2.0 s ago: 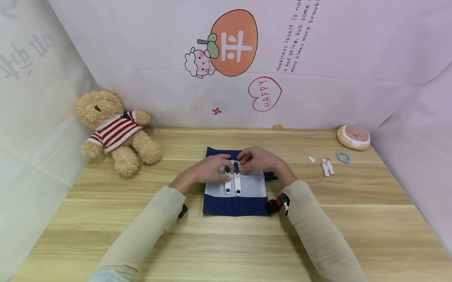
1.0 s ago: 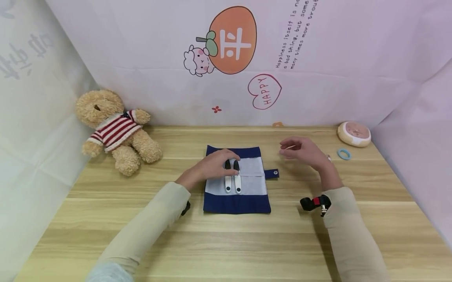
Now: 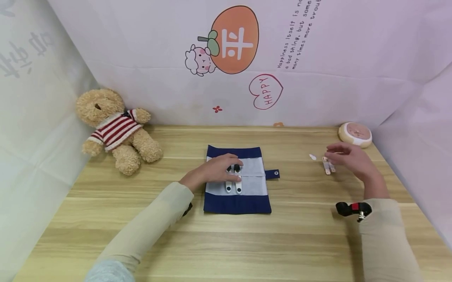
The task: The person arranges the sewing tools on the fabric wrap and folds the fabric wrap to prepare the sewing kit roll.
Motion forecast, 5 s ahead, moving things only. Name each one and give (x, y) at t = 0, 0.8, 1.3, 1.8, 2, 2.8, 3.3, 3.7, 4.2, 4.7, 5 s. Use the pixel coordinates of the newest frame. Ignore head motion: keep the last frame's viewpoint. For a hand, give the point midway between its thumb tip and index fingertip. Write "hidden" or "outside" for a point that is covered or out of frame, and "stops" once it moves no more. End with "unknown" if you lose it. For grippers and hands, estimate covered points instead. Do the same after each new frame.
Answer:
pale pink thread snip with metal tip: (327, 167) (327, 167) (326, 166) (327, 166) (326, 165) (316, 157) (302, 153) (292, 153) (281, 150) (271, 151) (266, 152)
right hand: (332, 151) (332, 159) (327, 161) (327, 160) (329, 157) (319, 150) (306, 147) (296, 147) (285, 143) (274, 144) (270, 146)

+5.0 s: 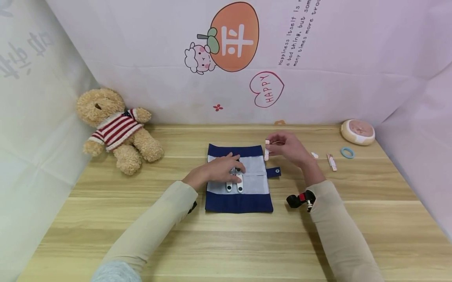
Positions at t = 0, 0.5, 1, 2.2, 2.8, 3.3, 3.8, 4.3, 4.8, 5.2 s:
pale pink thread snip with metal tip: (267, 150) (259, 155) (253, 160) (247, 165) (246, 170) stops
left hand: (248, 177) (248, 177) (248, 178) (247, 178) (247, 178) (247, 178) (247, 178) (248, 173) (249, 166) (253, 167)
right hand: (271, 144) (262, 148) (256, 153) (251, 160) (251, 165) (251, 166) (251, 168) (255, 160) (284, 147) (306, 144)

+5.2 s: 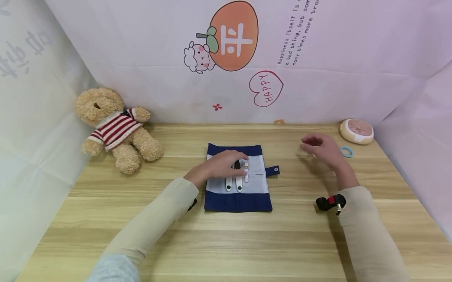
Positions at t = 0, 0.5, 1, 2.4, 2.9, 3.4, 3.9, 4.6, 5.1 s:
small white needle threader: (313, 154) (313, 154) hidden (306, 149) (296, 148) (286, 148) (279, 147) (263, 151) (255, 155)
right hand: (306, 143) (315, 145) (314, 149) (309, 150) (300, 148) (292, 148) (284, 147) (267, 151) (260, 155)

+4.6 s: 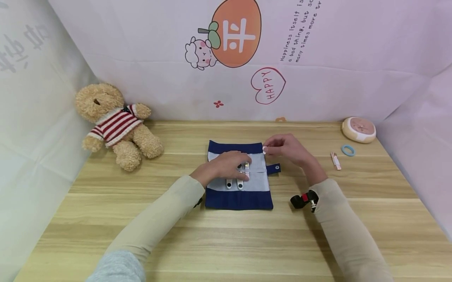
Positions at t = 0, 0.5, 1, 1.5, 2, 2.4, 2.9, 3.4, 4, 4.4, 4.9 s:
small white needle threader: (265, 150) (256, 154) (255, 157) (253, 158) (252, 158) (252, 159) (254, 156) (253, 158) (253, 159) stops
right hand: (269, 149) (261, 153) (259, 156) (258, 157) (258, 157) (257, 157) (258, 155) (258, 156) (257, 159) (256, 160) (256, 163)

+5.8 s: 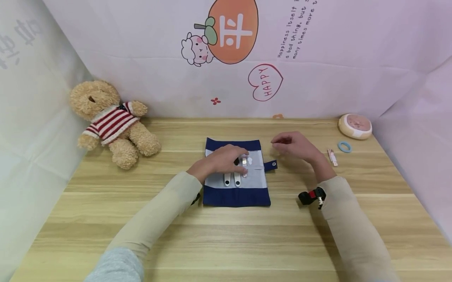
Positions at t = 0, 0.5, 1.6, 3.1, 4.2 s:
pale pink thread snip with copper tip: (332, 157) (332, 157) (332, 158) (310, 150) (278, 149)
left hand: (253, 163) (257, 162) (258, 166) (260, 168) (260, 170)
right hand: (277, 144) (314, 140) (333, 153) (314, 142) (282, 142)

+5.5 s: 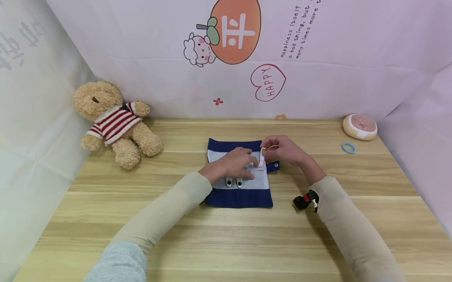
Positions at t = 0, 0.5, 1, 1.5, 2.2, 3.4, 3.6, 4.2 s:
pale pink thread snip with copper tip: (262, 157) (260, 158) (260, 158) (260, 159) (259, 164) (261, 171) stops
left hand: (261, 172) (260, 173) (260, 173) (259, 174) (259, 173) (260, 173) (258, 167) (231, 145)
right hand: (267, 151) (264, 152) (265, 151) (264, 152) (263, 157) (263, 162) (264, 158) (275, 152)

